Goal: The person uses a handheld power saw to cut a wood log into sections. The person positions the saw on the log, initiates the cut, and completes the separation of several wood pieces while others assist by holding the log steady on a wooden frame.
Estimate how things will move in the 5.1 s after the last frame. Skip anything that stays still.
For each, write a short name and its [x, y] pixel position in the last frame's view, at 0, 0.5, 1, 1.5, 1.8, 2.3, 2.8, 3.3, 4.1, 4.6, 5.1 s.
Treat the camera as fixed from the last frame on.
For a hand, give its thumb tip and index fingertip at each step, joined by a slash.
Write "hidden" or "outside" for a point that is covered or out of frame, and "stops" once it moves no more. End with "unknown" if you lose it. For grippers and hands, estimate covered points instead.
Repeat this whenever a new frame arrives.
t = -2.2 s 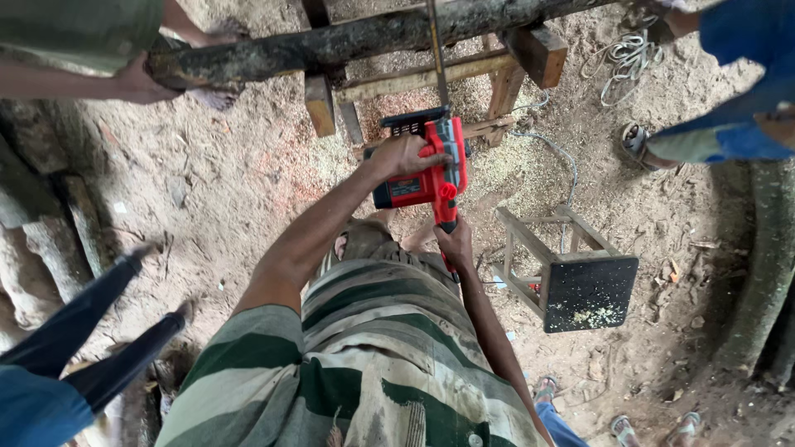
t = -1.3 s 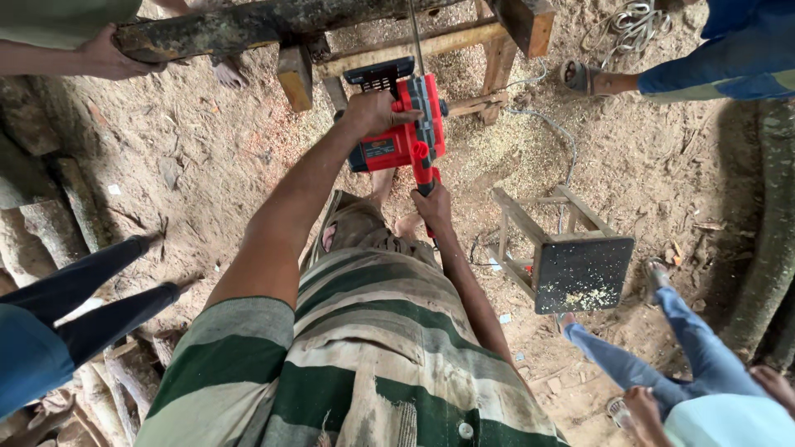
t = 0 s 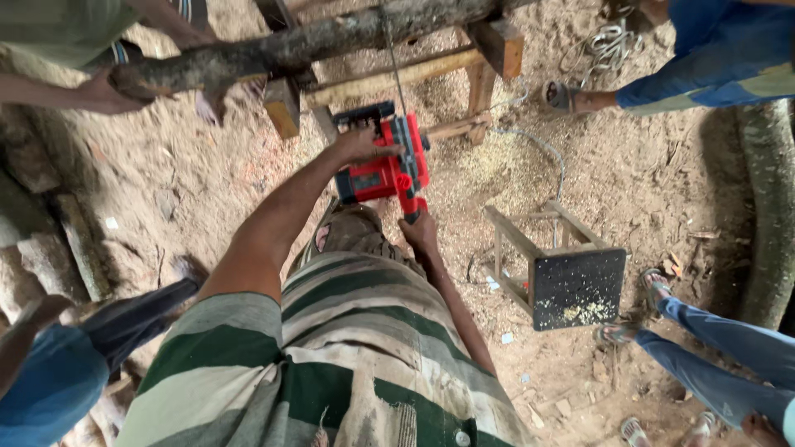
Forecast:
red electric chainsaw: [393, 161] [387, 161] [407, 157] [430, 212] [423, 236] [423, 249] [423, 247] [452, 240] [411, 250] [405, 241] [407, 243]
left hand: [398, 153]/[374, 144] [397, 156]/[367, 158] [422, 173]/[388, 169] [439, 238]/[409, 213] [434, 274]/[416, 241] [430, 278]/[403, 259] [429, 272]/[420, 269] [455, 271]/[437, 245] [423, 264]/[414, 254] [406, 258]/[389, 238] [418, 267]/[408, 258]
right hand: [401, 221]/[412, 215] [398, 218]/[407, 211] [406, 218]/[427, 190] [418, 253]/[441, 234] [424, 278]/[434, 260] [423, 295]/[440, 277] [413, 290]/[421, 270] [463, 286]/[466, 279] [616, 311]/[595, 305] [726, 302]/[665, 287] [432, 295]/[442, 271]

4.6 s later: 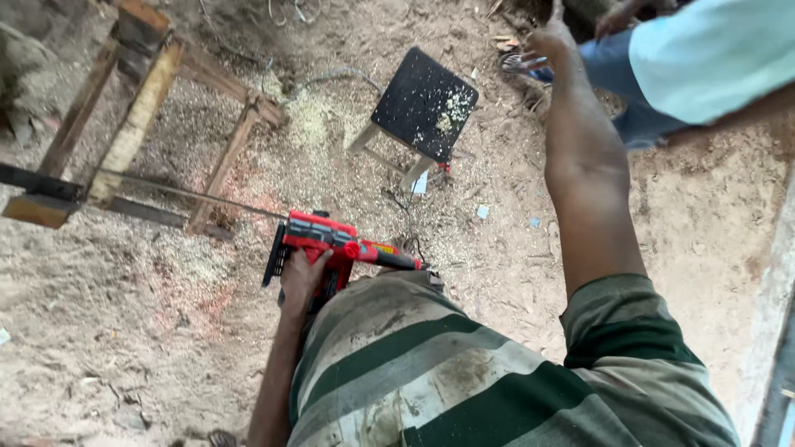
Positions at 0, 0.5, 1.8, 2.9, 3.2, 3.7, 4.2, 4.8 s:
red electric chainsaw: [320, 245] [322, 244] [344, 232] [347, 238] [348, 235] [351, 235] [354, 236] [356, 241]
left hand: [332, 254]/[311, 256] [335, 249]/[332, 252] [343, 235]/[330, 245] [346, 239]/[333, 251] [349, 235]/[337, 247] [355, 236]/[341, 251] [357, 240]/[343, 253] [356, 244]/[343, 254]
right hand: outside/[519, 41] [389, 252]/[382, 229] [387, 262]/[390, 251] [383, 266]/[387, 247] [386, 263]/[394, 242] [393, 266]/[398, 243] [396, 270]/[399, 250] [395, 271]/[404, 241]

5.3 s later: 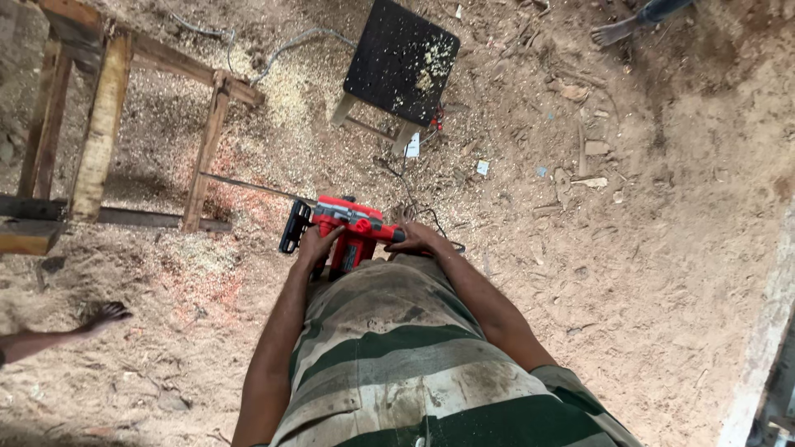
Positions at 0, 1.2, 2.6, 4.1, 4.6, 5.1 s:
red electric chainsaw: [345, 225] [364, 215] [456, 265] [303, 152] [198, 82] [106, 22]
left hand: [344, 228]/[332, 240] [361, 221]/[355, 234] [443, 260]/[444, 268] [308, 151]/[290, 153] [182, 66]/[195, 84] [92, 8]/[93, 27]
right hand: [386, 251]/[390, 227] [403, 230]/[401, 205] [509, 131]/[509, 136] [356, 169]/[344, 149] [258, 110]/[257, 98] [165, 56]/[161, 30]

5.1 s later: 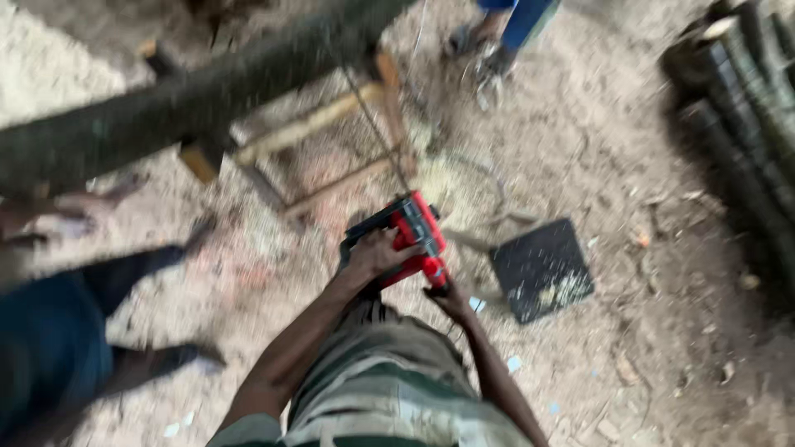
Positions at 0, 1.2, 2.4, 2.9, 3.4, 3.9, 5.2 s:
red electric chainsaw: [410, 238] [396, 206] [398, 205] [396, 204] [387, 202] [390, 198] [376, 156]
left hand: [422, 254]/[398, 235] [407, 212]/[392, 203] [406, 212]/[377, 210] [404, 211]/[378, 212] [401, 211]/[379, 202] [402, 207]/[369, 206] [390, 166]/[356, 164]
right hand: [422, 289]/[435, 261] [413, 254]/[423, 228] [421, 256]/[428, 250] [422, 255]/[428, 249] [417, 254]/[420, 244] [417, 252]/[424, 247] [400, 207]/[405, 205]

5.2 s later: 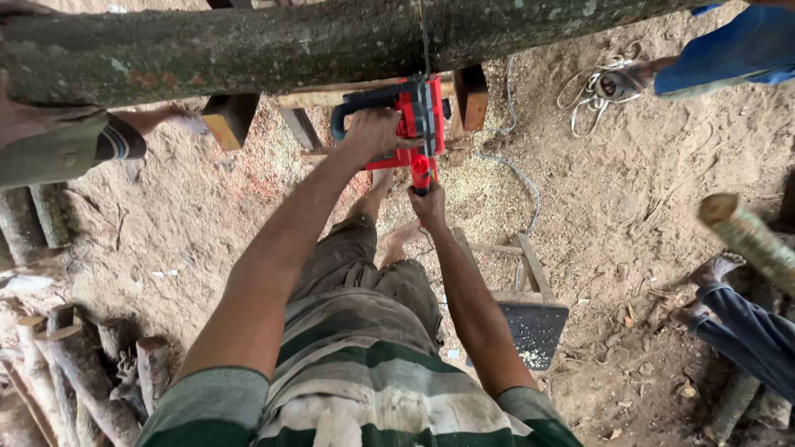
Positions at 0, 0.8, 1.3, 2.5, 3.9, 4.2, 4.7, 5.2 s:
left hand: [419, 151]/[386, 125] [413, 136]/[389, 122] [425, 171]/[400, 146] [414, 135]/[400, 113] [414, 150]/[383, 139] [409, 149]/[379, 138] [408, 142]/[378, 135] [409, 141]/[381, 128]
right hand: [411, 187]/[416, 186] [410, 194]/[417, 203] [415, 190]/[421, 187] [408, 197]/[414, 200] [410, 194]/[420, 185] [408, 200]/[419, 191] [407, 200]/[418, 194] [405, 190]/[417, 176]

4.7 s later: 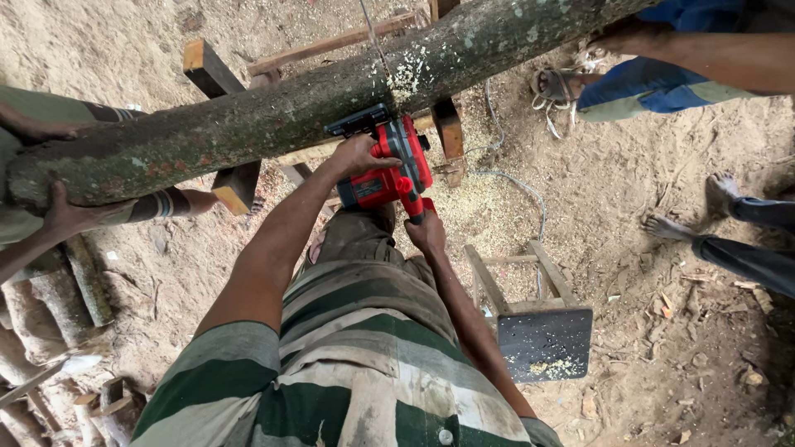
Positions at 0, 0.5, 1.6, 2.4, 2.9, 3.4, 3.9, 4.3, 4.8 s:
red electric chainsaw: [393, 161] [393, 153] [392, 151] [409, 213] [402, 320] [401, 358] [395, 370] stops
left hand: [397, 168]/[368, 166] [399, 166]/[370, 157] [399, 161]/[375, 145] [419, 246]/[388, 212] [406, 359]/[390, 325] [405, 373]/[394, 347] [404, 374]/[396, 353] [405, 370]/[379, 359] [401, 366]/[376, 355]
right hand: [407, 222]/[416, 214] [403, 212]/[413, 196] [401, 207]/[409, 196] [410, 262]/[422, 248] [402, 361]/[413, 342] [400, 396]/[417, 389] [403, 411]/[412, 401] [400, 409]/[410, 394] [393, 402]/[407, 387]

